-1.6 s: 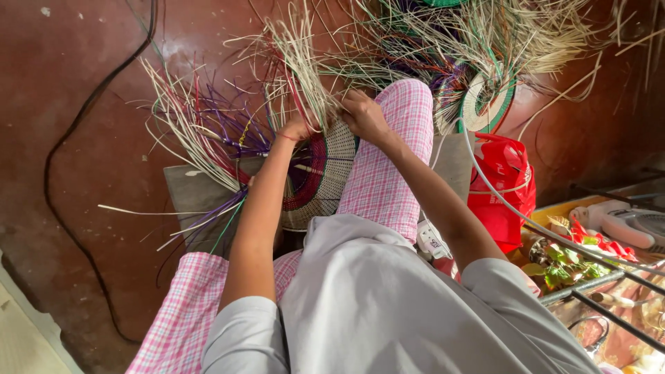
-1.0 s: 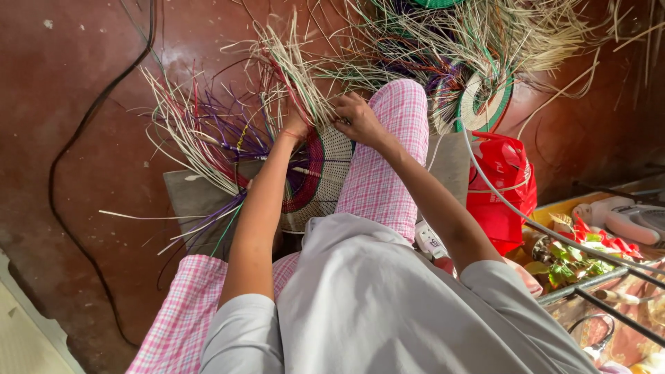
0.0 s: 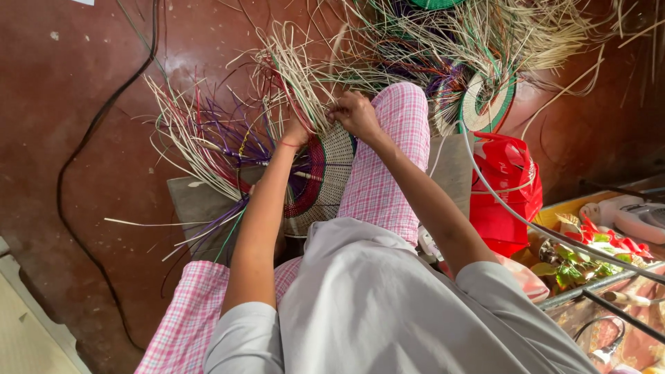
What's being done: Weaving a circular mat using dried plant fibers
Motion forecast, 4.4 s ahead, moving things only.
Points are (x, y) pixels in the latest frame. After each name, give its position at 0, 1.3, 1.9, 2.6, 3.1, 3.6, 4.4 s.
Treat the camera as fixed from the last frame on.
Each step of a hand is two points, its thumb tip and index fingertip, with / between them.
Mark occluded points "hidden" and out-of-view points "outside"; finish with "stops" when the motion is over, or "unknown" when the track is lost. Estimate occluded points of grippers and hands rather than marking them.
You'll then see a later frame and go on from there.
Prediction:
bundle of cream and red plant fibers: (301, 88) (297, 88) (300, 87) (309, 86) (309, 84) (308, 77) (327, 116)
left hand: (330, 114)/(324, 98) (334, 113)/(330, 103) (337, 114)/(333, 104) (331, 115)/(329, 108) (341, 105)/(332, 106) (300, 91)/(296, 87) (263, 64)/(269, 57)
right hand: (329, 117)/(336, 111) (337, 112)/(338, 107) (339, 118)/(339, 112) (340, 127)/(340, 123) (332, 110)/(335, 105) (312, 143)/(330, 93) (382, 176)/(385, 172)

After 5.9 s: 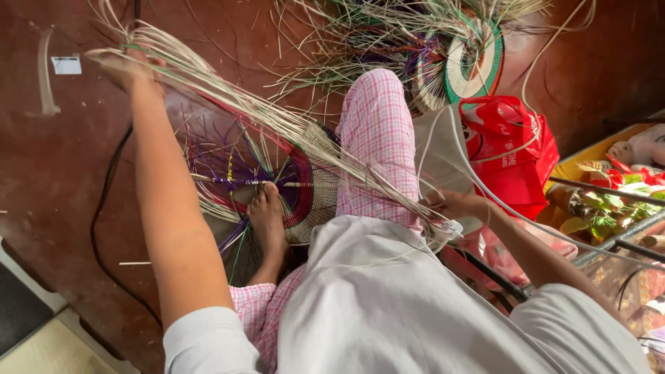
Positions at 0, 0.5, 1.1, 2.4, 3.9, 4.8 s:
bundle of cream and red plant fibers: (281, 123) (298, 133) (301, 133) (301, 131) (302, 129) (300, 138)
left hand: (124, 53)/(118, 54) (228, 83)/(208, 90) (296, 127)/(297, 136) (294, 125)/(293, 131) (302, 134)/(301, 128) (304, 116)/(302, 110)
right hand: (430, 215)/(419, 219) (471, 266)/(439, 257) (317, 134)/(314, 131) (314, 134)/(307, 128) (311, 116)/(315, 115) (321, 115)/(315, 117)

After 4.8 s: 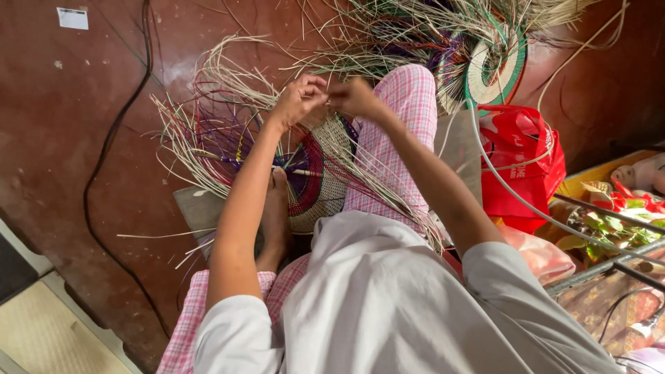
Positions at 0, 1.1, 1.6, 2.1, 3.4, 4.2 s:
left hand: (328, 100)/(325, 93) (319, 109)/(318, 110) (329, 94)/(328, 96) (322, 107)/(321, 105) (288, 160)/(290, 161) (239, 198)/(241, 203)
right hand: (344, 101)/(337, 102) (326, 122)/(327, 105) (329, 100)/(338, 95) (326, 113)/(327, 102) (321, 113)/(320, 109) (298, 169)/(286, 152)

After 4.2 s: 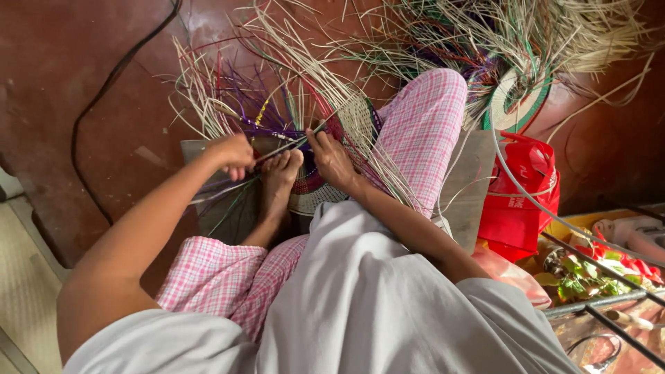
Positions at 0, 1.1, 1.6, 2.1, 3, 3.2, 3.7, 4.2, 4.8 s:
bundle of cream and red plant fibers: (343, 112) (338, 96) (331, 85) (329, 81) (331, 100) (345, 84) (320, 64) (308, 60) (313, 61)
left hand: (250, 168)/(249, 172) (311, 54)/(318, 61) outside unknown
right hand: (315, 152)/(308, 133) (350, 109)/(351, 69) (351, 100)/(355, 80) (353, 97)/(352, 92) (340, 151)/(330, 126) (370, 67)/(352, 69) (316, 112)/(328, 108) (312, 106)/(323, 102) (325, 112)/(332, 105)

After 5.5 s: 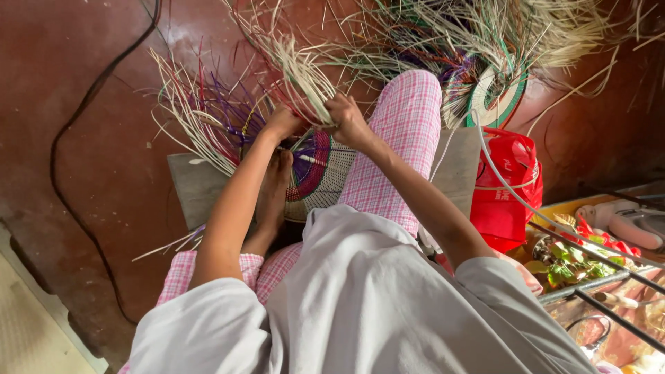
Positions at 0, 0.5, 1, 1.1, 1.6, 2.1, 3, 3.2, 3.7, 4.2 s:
bundle of cream and red plant fibers: (303, 83) (303, 82) (301, 84) (301, 74) (306, 62) (302, 69) (295, 68) (300, 80) (301, 71) (307, 69)
left hand: (318, 122)/(318, 114) (318, 117)/(314, 116) (315, 116)/(314, 112) (316, 120)/(317, 116) (324, 121)/(321, 118) (328, 119)/(323, 106) (329, 118)/(325, 96) (322, 115)/(320, 105) (327, 113)/(322, 103) (330, 114)/(322, 96)
right hand: (319, 126)/(333, 125) (317, 128)/(326, 121) (323, 120)/(334, 120) (327, 113)/(335, 113) (315, 100)/(318, 95) (321, 109)/(327, 107) (307, 104)/(309, 95) (324, 117)/(330, 112) (328, 103)/(336, 105) (323, 109)/(328, 101)

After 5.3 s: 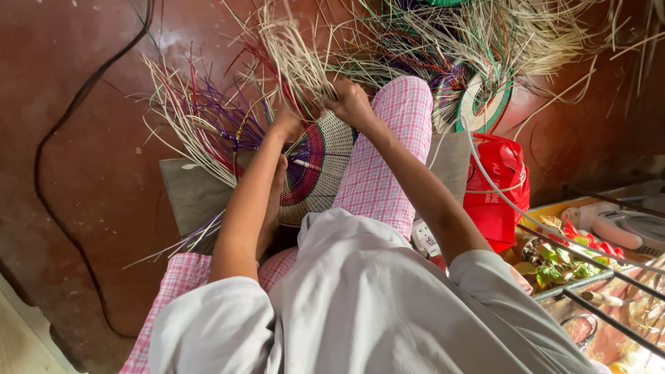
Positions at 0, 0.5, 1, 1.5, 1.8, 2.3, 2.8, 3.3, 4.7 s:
bundle of cream and red plant fibers: (298, 68) (298, 67) (306, 69) (306, 65) (313, 68) (309, 70) (308, 67) (314, 62) (322, 42)
left hand: (321, 113)/(314, 99) (326, 114)/(321, 101) (334, 108)/(314, 82) (338, 105)/(330, 90) (324, 97)/(311, 87) (331, 101)/(316, 84) (328, 100)/(328, 93) (333, 104)/(330, 96) (320, 74)/(314, 80)
right hand: (322, 105)/(331, 103) (314, 92)/(320, 90) (325, 102)/(333, 99) (317, 93)/(323, 90) (330, 112)/(335, 111) (333, 104)/(336, 105) (330, 88)/(333, 88) (331, 84)/(334, 86) (320, 102)/(334, 73)

